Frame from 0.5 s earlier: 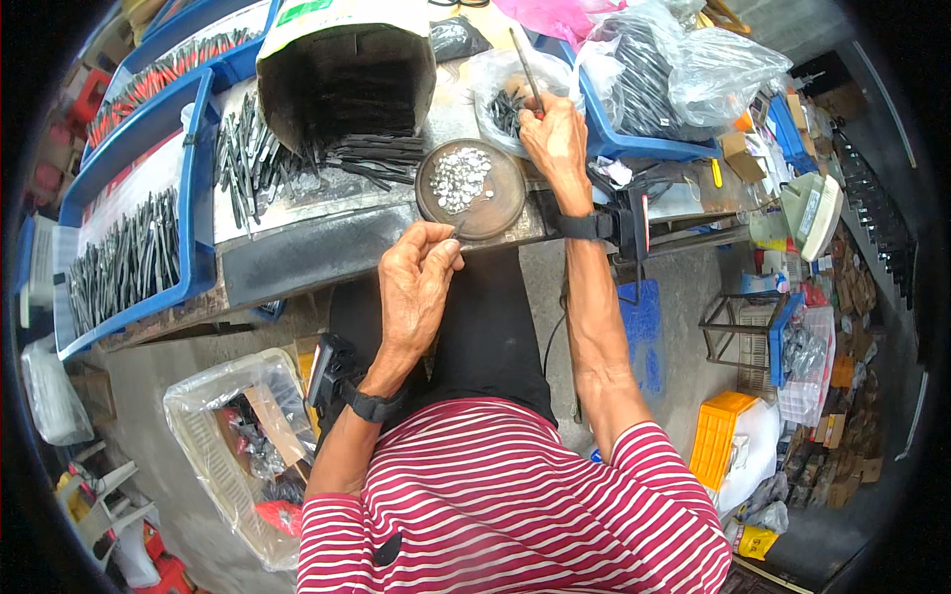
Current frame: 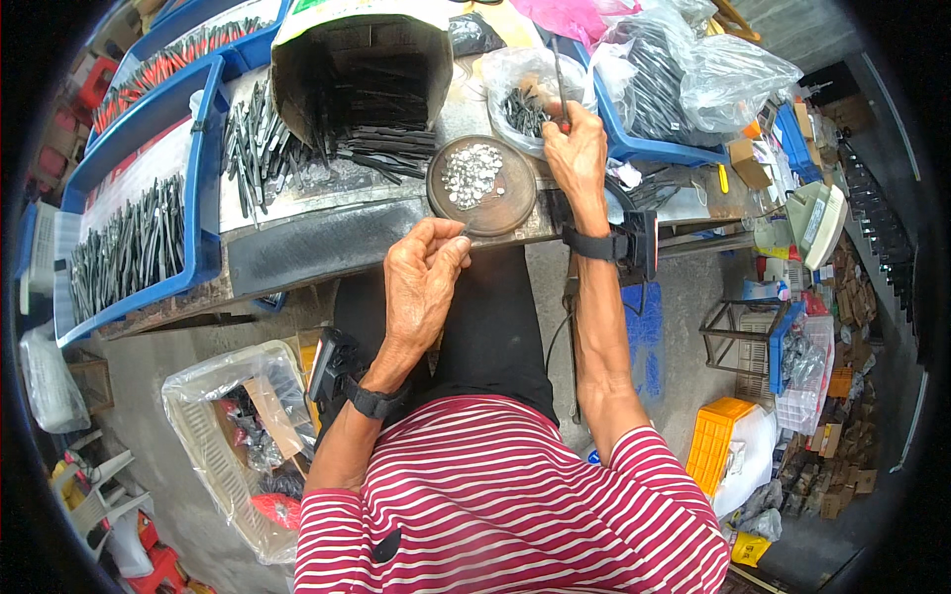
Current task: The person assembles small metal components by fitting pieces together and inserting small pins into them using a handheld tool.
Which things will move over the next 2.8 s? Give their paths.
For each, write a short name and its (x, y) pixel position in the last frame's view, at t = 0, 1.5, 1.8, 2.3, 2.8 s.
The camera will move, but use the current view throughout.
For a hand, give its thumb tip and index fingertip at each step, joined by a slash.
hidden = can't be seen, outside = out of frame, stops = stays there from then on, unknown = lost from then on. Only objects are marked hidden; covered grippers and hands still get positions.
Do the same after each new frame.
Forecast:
thin metal hand tool with dark handle: (565, 116) (538, 220) (550, 211) stops
small slim black component: hidden (470, 238) (485, 243) stops
left hand: (464, 241)/(464, 235) (476, 253)/(471, 233) (482, 260)/(480, 243) stops
right hand: (554, 122)/(556, 111) (507, 224)/(496, 219) (521, 211)/(510, 204) (514, 212)/(504, 207) (507, 213)/(502, 213)

